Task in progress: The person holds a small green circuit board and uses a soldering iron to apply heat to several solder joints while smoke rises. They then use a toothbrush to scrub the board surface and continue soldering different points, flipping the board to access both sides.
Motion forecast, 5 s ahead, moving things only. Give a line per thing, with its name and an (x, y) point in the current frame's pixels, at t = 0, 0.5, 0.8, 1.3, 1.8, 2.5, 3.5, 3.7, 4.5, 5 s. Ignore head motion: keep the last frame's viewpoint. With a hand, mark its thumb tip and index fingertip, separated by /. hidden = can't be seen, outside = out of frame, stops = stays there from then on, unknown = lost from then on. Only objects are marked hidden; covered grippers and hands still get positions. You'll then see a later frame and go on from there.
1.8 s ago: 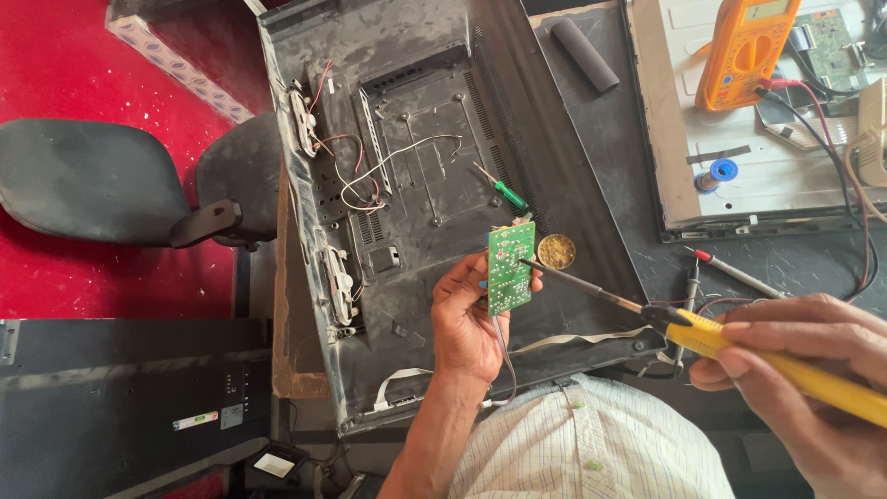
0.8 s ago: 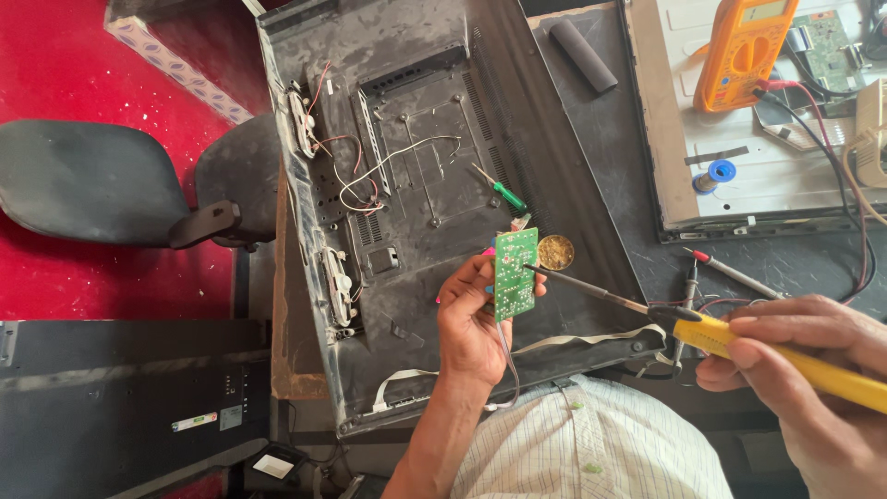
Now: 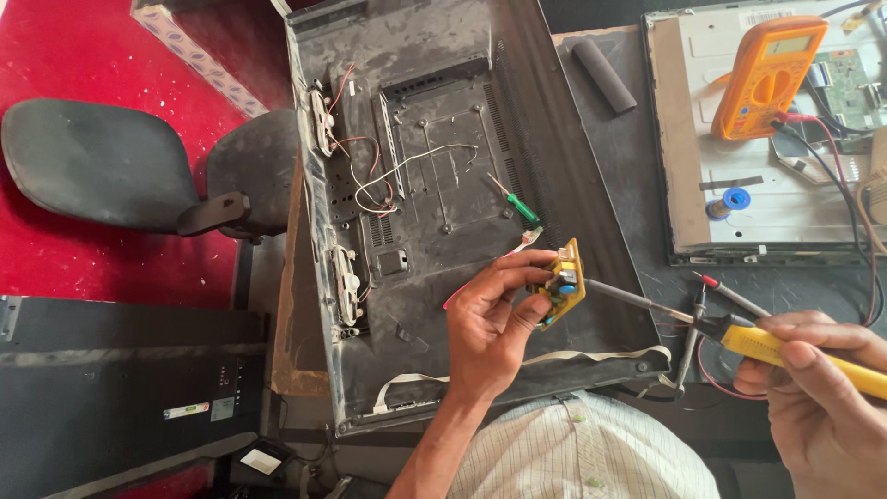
small green circuit board: (564, 283) (528, 277) stops
yellow soldering iron: (754, 342) (748, 360) (734, 366) (725, 361) (729, 350) (737, 347) (739, 355) (737, 352) (736, 348) (745, 337)
left hand: (551, 301)/(551, 276) (508, 280)/(519, 259) (512, 282)/(526, 251) (509, 280)/(515, 254) (505, 273)/(519, 256) (500, 277)/(522, 264) (505, 271)/(524, 259) (501, 272)/(519, 258) (504, 276)/(520, 266) (506, 280)/(524, 270)
right hand: (806, 352)/(791, 356) (798, 371)/(783, 362) (767, 383)/(770, 364) (758, 376)/(758, 363) (761, 358)/(755, 344) (784, 349)/(775, 336) (783, 360)/(773, 347) (783, 358)/(770, 342) (785, 358)/(774, 332) (780, 336)/(770, 334)

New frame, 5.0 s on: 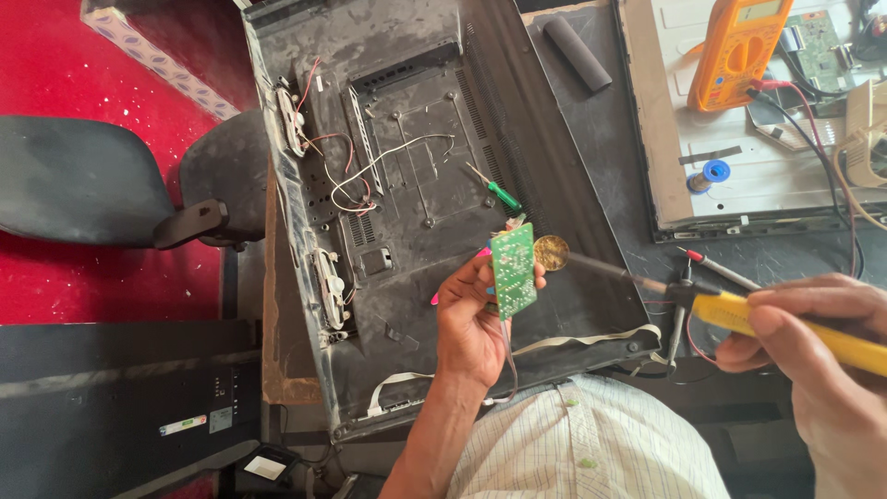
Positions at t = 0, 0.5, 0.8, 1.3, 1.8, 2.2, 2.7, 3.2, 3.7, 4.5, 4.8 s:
small green circuit board: (513, 270) (483, 270) (484, 273) (487, 274) (494, 273) (493, 272) (495, 274) (498, 271) stops
yellow soldering iron: (732, 312) (657, 296) (643, 290) (675, 299) (700, 360) (695, 360) (700, 351) (705, 338) (718, 330) (683, 288) (671, 293)
left hand: (492, 271)/(509, 260) (460, 270)/(478, 256) (462, 274)/(477, 257) (462, 280)/(475, 254) (475, 304)/(479, 246) (476, 294)/(480, 245) (478, 282)/(480, 252) (477, 272)/(487, 251) (483, 269)/(494, 253) (484, 282)/(484, 252) (485, 282)/(494, 251)
right hand: (766, 308)/(756, 306) (640, 283)/(641, 277) (622, 284)/(624, 272) (678, 296)/(685, 296) (731, 379)/(730, 359) (724, 372)/(723, 355) (737, 366)/(741, 341) (754, 352)/(740, 322) (776, 343)/(755, 312) (731, 275)/(695, 281) (713, 282)/(676, 283)

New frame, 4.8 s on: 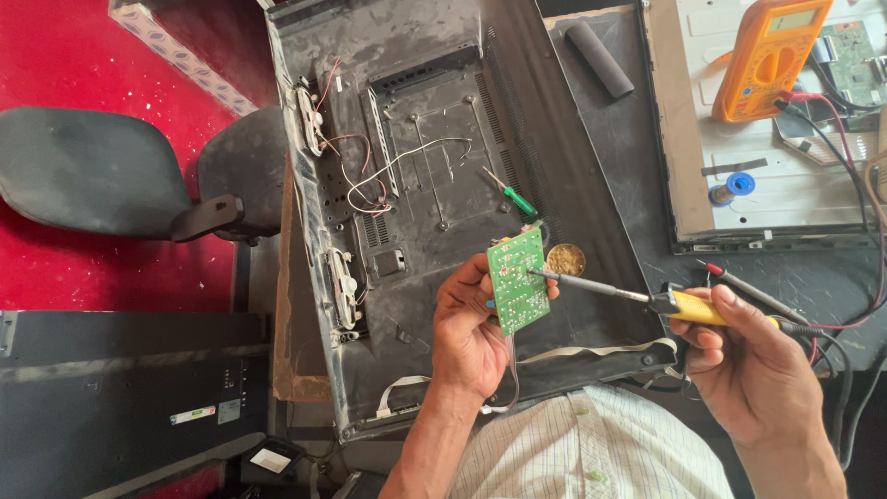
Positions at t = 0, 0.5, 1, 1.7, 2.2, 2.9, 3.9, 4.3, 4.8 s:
small green circuit board: (518, 280) (524, 282) (526, 275) (515, 271) (505, 276) (528, 286) (569, 297) stops
yellow soldering iron: (689, 306) (713, 311) (716, 308) (735, 316) (716, 314) (667, 342) (689, 364) (688, 357) (680, 349)
left hand: (499, 289)/(510, 258) (503, 301)/(523, 270) (511, 291)/(528, 262) (500, 282)/(525, 251) (489, 269)/(507, 269) (539, 323)/(505, 262) (575, 334)/(542, 266) (579, 335)/(549, 268) (579, 336)/(551, 269)
right hand: (733, 296)/(694, 296) (771, 304)/(725, 303) (772, 302)/(724, 304) (798, 314)/(755, 314) (761, 313)/(738, 311) (669, 334)/(664, 323) (680, 357)/(677, 346) (679, 349)/(676, 338) (670, 341)/(668, 329)

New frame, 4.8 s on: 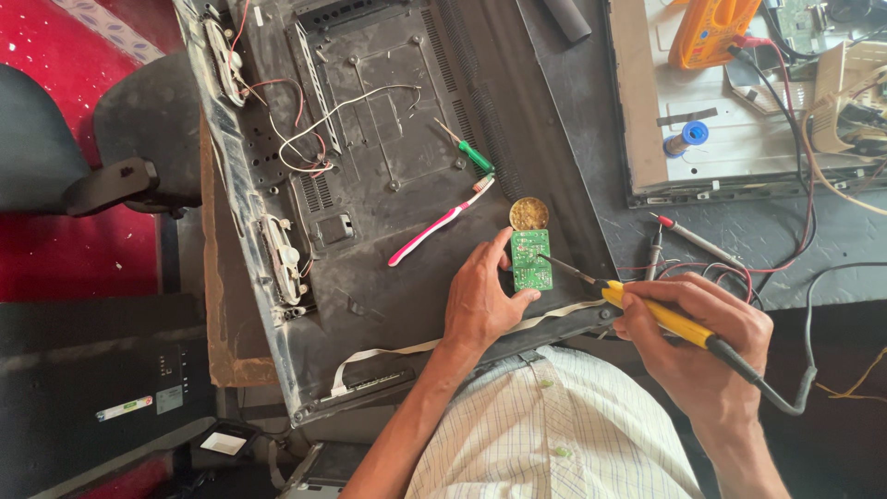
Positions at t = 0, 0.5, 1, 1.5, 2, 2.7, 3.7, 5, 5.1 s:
small green circuit board: (531, 259) (534, 259) (535, 259) (537, 259) (537, 259) (543, 274) (549, 270) stops
yellow soldering iron: (640, 304) (640, 296) (640, 290) (641, 293) (640, 299) (677, 317) (665, 324) stops
pink and white toothbrush: (442, 220) (442, 220) (442, 220) (449, 217) (490, 239) (529, 246) (543, 246) (550, 242) (550, 242)
left hand: (538, 296)/(509, 229) (538, 298)/(511, 227) (542, 298)/(504, 226) (432, 235)/(432, 228) (476, 259)/(468, 252) (517, 284)/(519, 264) (542, 301)/(527, 252) stops
right hand: (631, 296)/(629, 284) (628, 287)/(630, 276) (629, 285)/(632, 271) (626, 287)/(631, 271) (624, 293)/(629, 277) (662, 309)/(662, 294) (647, 315)/(649, 301) stops

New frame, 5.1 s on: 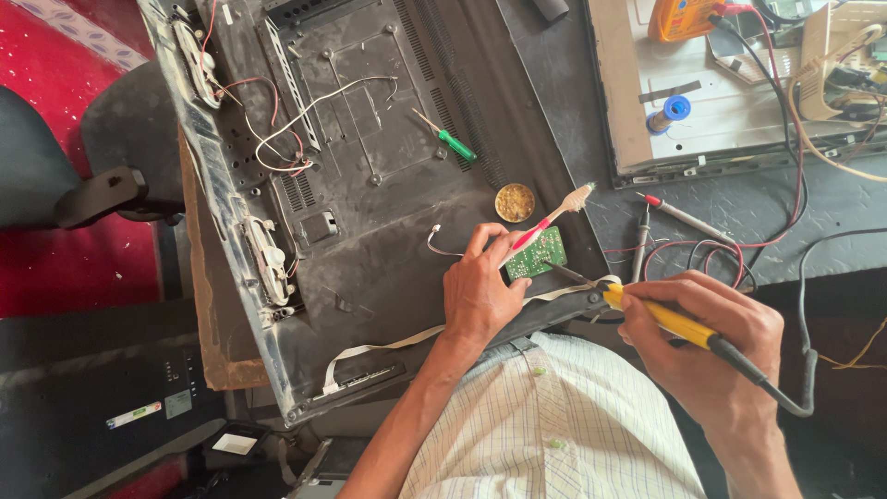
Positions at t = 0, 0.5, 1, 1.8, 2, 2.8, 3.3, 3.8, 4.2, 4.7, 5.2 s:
yellow soldering iron: (642, 306) (639, 302) (630, 298) (611, 314) (612, 314) (619, 311) (663, 310) (670, 309) (640, 314) (632, 310) (624, 309)
pink and white toothbrush: (536, 229) (536, 231) (535, 231) (537, 232) (525, 246) (503, 285) (505, 296) (493, 286) stops
left hand: (529, 283)/(519, 236) (530, 283)/(520, 237) (530, 283)/(521, 237) (537, 285)/(521, 238) (515, 268)/(506, 243) (484, 301)/(485, 298) (479, 309)/(483, 311) (472, 297)/(474, 292) (471, 293)/(472, 284) (471, 299)/(475, 286) (472, 302)/(477, 289)
right hand: (628, 298)/(631, 286) (626, 295)/(631, 281) (613, 292)/(620, 276) (599, 306)/(603, 292) (601, 308)/(604, 294) (611, 302)/(617, 293) (655, 295)/(657, 288) (666, 291)/(666, 284) (630, 300)/(634, 291) (623, 296)/(627, 286) (618, 296)/(622, 287)

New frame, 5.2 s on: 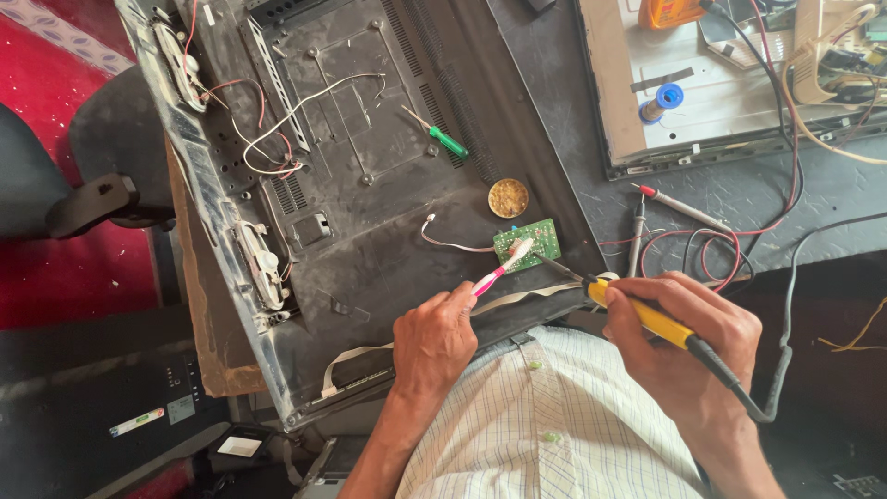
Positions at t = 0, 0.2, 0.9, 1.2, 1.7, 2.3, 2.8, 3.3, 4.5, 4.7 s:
yellow soldering iron: (621, 304) (618, 304) (615, 304) (615, 301) (636, 303) (635, 311) (634, 310) (633, 309) (631, 304) (638, 294)
right hand: (614, 290)/(618, 281) (612, 291)/(616, 282) (609, 296)/(611, 283) (608, 296)/(616, 281) (625, 298)/(632, 282) (622, 304)/(625, 292) (621, 304)/(624, 289) (621, 301)/(623, 289) (616, 312)/(614, 284) (617, 297)/(625, 271)

